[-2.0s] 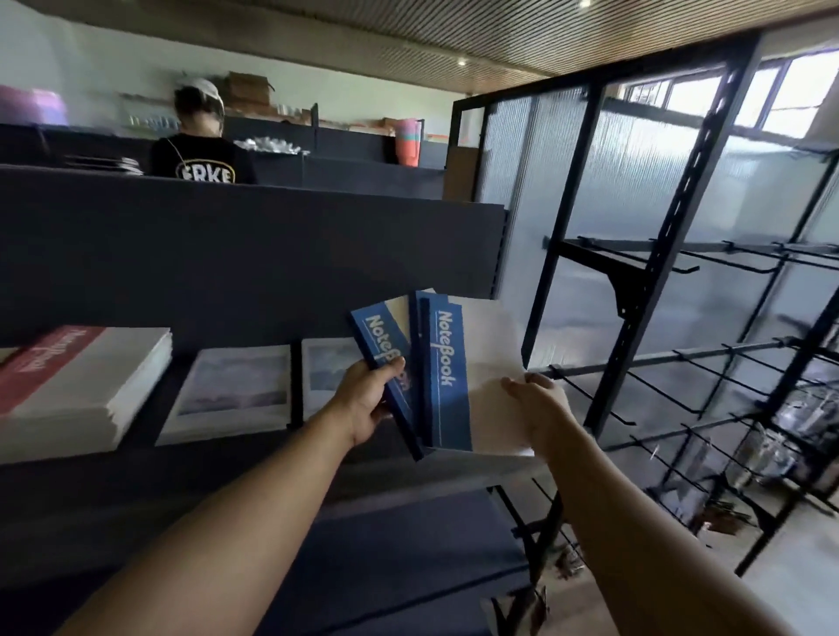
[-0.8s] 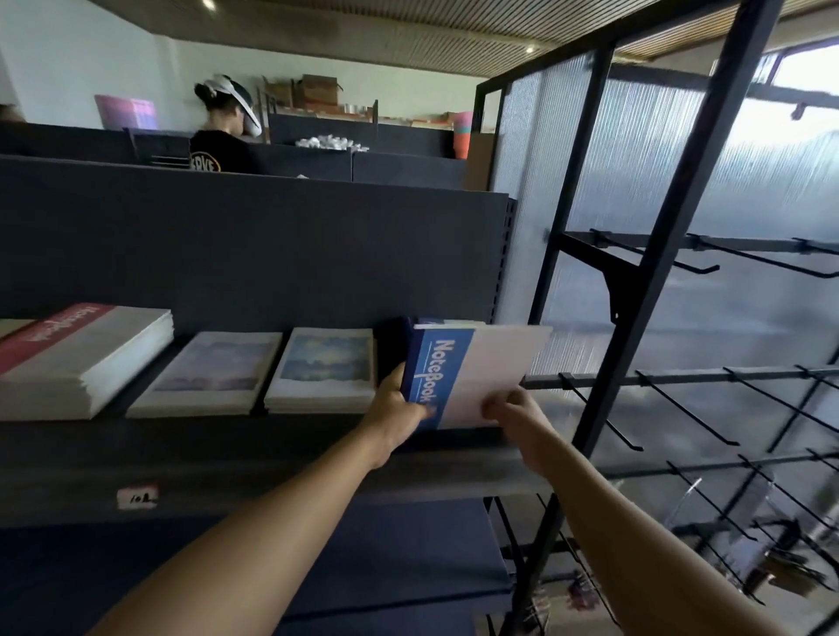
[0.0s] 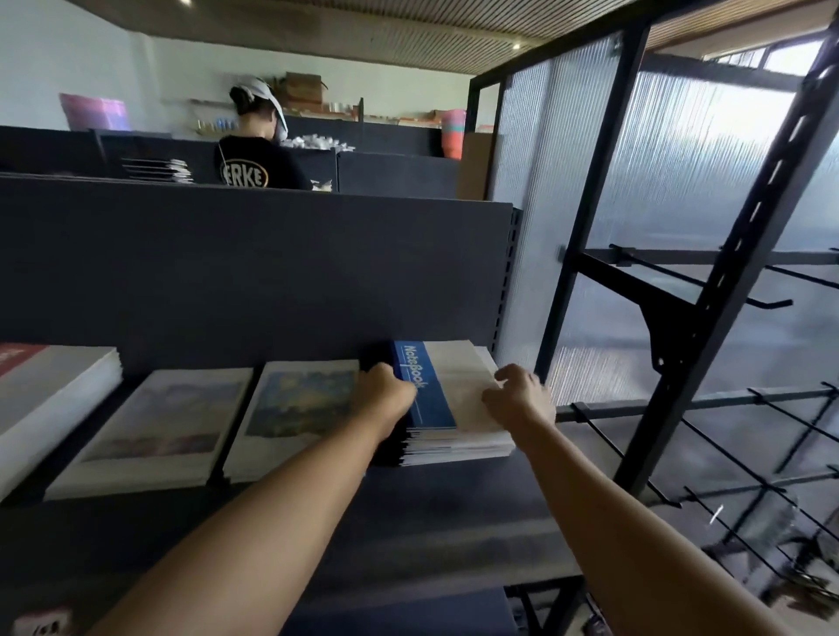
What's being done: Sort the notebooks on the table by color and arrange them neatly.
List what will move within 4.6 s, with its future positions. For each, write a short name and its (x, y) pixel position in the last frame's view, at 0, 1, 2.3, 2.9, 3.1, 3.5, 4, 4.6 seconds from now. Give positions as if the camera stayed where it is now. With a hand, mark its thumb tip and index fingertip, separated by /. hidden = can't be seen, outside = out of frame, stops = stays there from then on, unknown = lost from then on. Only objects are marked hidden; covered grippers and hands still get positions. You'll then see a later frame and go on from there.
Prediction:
blue-striped notebooks: (448, 386) (450, 386) (387, 384) stops
left hand: (411, 388)/(394, 373) (409, 353)/(410, 386) outside unknown
right hand: (491, 391)/(496, 372) (485, 348)/(472, 388) outside outside outside outside outside outside

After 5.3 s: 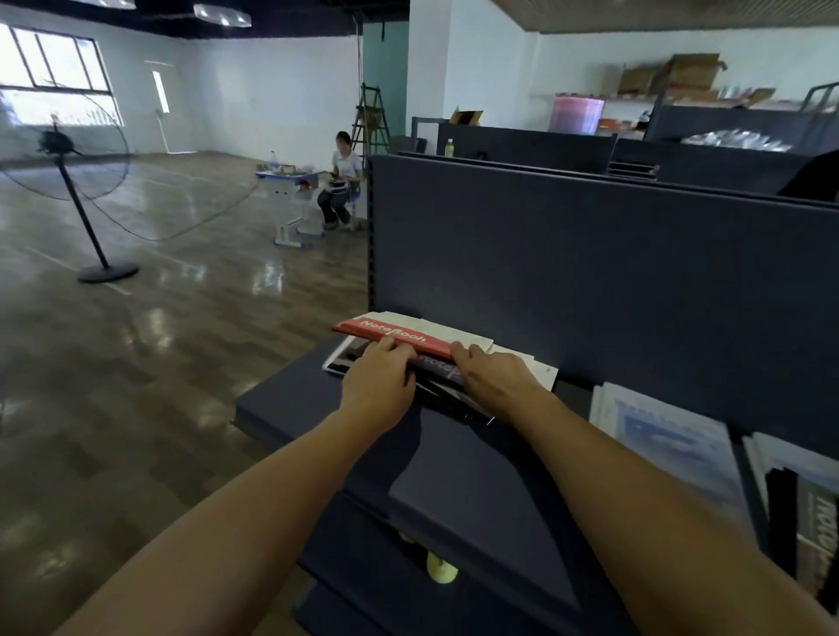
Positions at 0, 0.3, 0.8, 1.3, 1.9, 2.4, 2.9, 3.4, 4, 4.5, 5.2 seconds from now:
red-striped notebook: (417, 333) (427, 335) (450, 326) (709, 375) hidden hidden hidden hidden hidden hidden hidden
green-striped notebooks: (524, 367) (533, 369) hidden hidden hidden hidden hidden outside outside outside outside
left hand: (409, 364)/(413, 357) (399, 366)/(402, 356) (429, 370)/(432, 364) (607, 415)/(614, 409) outside unknown
right hand: (468, 368)/(455, 334) (472, 357)/(458, 332) (523, 364)/(497, 307) (787, 433)/(769, 345) unknown

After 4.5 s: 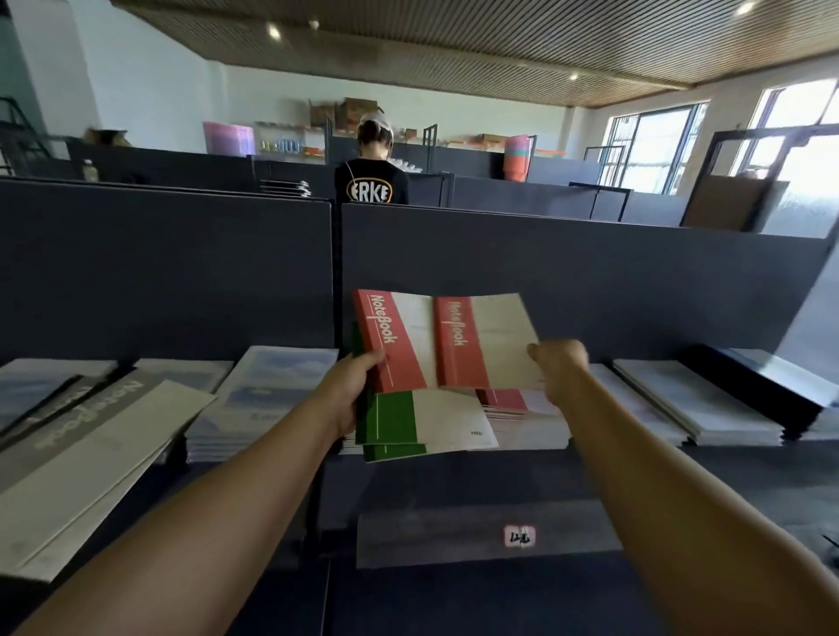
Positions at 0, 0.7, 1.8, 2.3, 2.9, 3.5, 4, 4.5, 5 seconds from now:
red-striped notebook: (488, 341) (507, 397) hidden hidden hidden hidden hidden hidden hidden
red-striped notebook: (400, 341) (427, 336) (506, 373) (511, 376) (507, 378) (496, 369) stops
green-striped notebooks: (423, 418) (419, 409) (401, 392) (394, 386) stops
left hand: (388, 351)/(395, 364) (389, 347)/(396, 361) (431, 439)/(419, 364) (473, 344)/(474, 351) (487, 351)/(459, 350) (408, 356)/(400, 345) (407, 411)/(387, 400) (429, 394)/(402, 357) (490, 364)/(454, 342)
right hand: (528, 350)/(543, 351) (472, 346)/(476, 355) (527, 369)/(565, 364) (534, 356)/(543, 373) (573, 363)/(558, 385) (524, 325)/(532, 321) (513, 358)/(535, 335) (507, 358)/(510, 338) (549, 359)/(570, 353)

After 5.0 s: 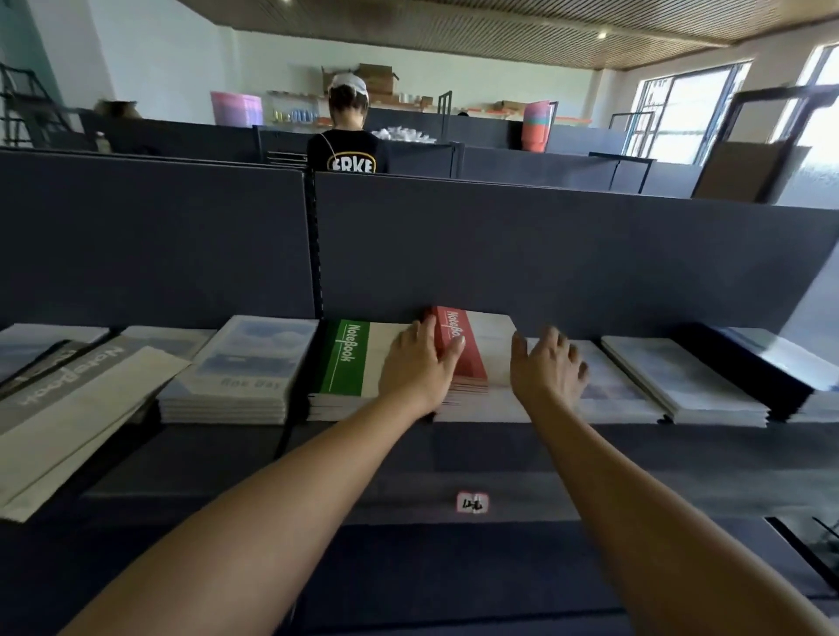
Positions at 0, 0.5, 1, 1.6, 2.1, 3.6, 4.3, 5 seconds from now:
gray-striped notebooks: hidden outside outside outside outside outside (114, 424) outside
gray-striped notebooks: (72, 420) (72, 420) (72, 420) (72, 420) (72, 420) (72, 420) (56, 430) hidden
left hand: (455, 335)/(425, 313) (113, 391)/(94, 374) outside outside outside outside outside/(9, 398) outside
right hand: (519, 331)/(545, 326) (224, 357)/(240, 325) outside outside outside outside (88, 422)/(134, 426) outside

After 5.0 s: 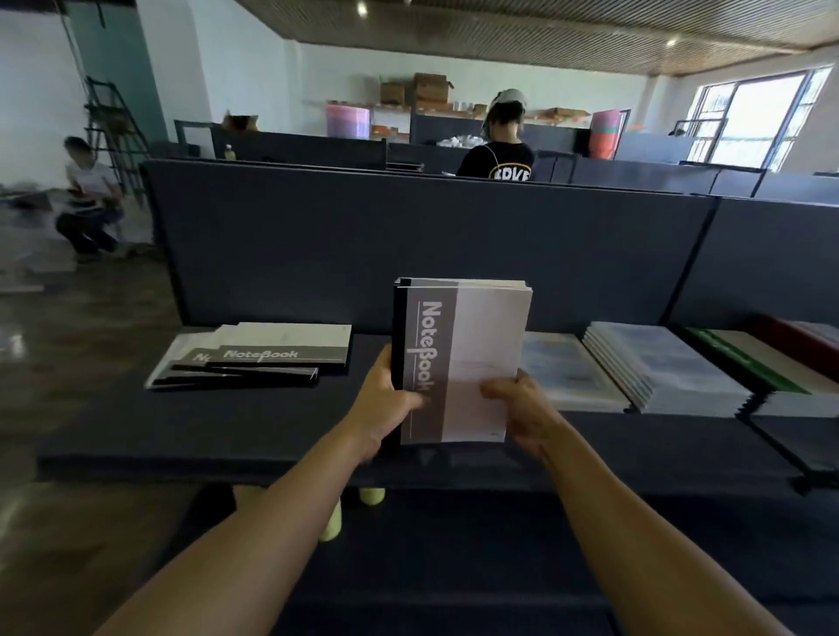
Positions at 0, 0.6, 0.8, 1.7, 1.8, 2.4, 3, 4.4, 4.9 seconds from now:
gray-striped notebooks: (459, 361) (448, 369) (455, 377) (484, 385) (484, 385) (484, 385) (484, 385) hidden hidden
gray-striped notebooks: (262, 353) (262, 353) (262, 353) (236, 339) (236, 331) (214, 331) (303, 327) (372, 345) (318, 344)
left hand: (428, 398)/(424, 348) (423, 373)/(400, 360) (361, 367)/(346, 353) (167, 355)/(172, 344) (170, 342)/(172, 344) (228, 350)/(236, 345) (284, 355)/(286, 329) (330, 398)/(328, 354) (294, 388)/(284, 346)
right hand: (480, 393)/(474, 369) (466, 366)/(470, 365) (465, 379)/(481, 381) (257, 374)/(282, 351) (259, 359)/(283, 349) (214, 362)/(249, 361) (336, 362)/(333, 347) (395, 375)/(400, 350) (344, 405)/(357, 367)

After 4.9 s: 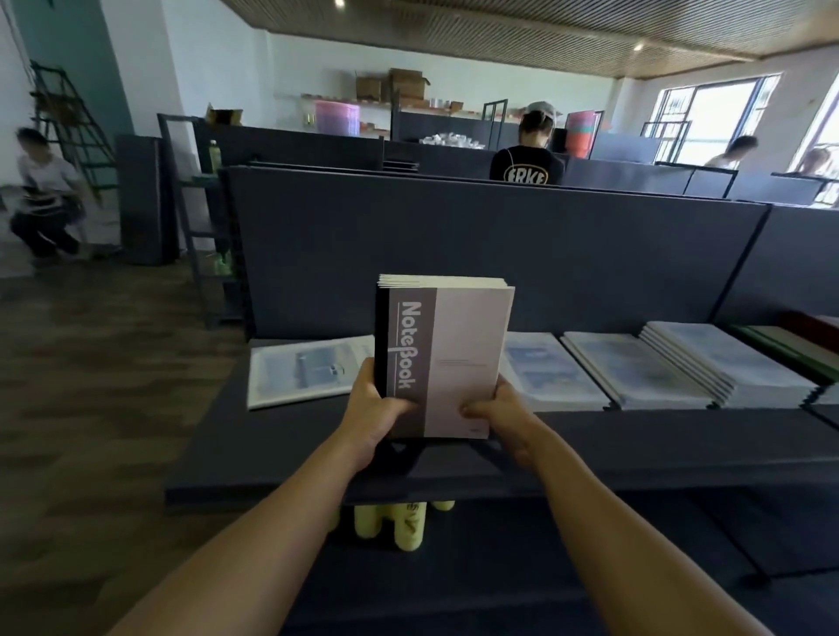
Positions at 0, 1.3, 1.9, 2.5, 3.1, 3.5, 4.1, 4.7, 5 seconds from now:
gray-striped notebooks: (442, 358) (447, 372) (434, 364) (435, 363) (457, 369) stops
pale Moment notebook with boat picture: (312, 370) (302, 358) (307, 373) (326, 374) (309, 336) (373, 314) (501, 319) (369, 318) (303, 360)
left hand: (418, 403)/(402, 361) (306, 377)/(319, 377) (347, 416)/(327, 390) (324, 415)/(304, 370) (265, 354)/(264, 344) (332, 337)/(331, 325) (484, 331)/(476, 321) (345, 330)/(343, 304) (267, 379)/(273, 355)
right hand: (462, 417)/(464, 378) (476, 381)/(476, 379) (469, 378)/(465, 376) (465, 379)/(464, 378) (416, 327)/(433, 306) (421, 334)/(427, 318) (548, 348)/(545, 322) (411, 346)/(411, 326) (329, 384)/(339, 363)

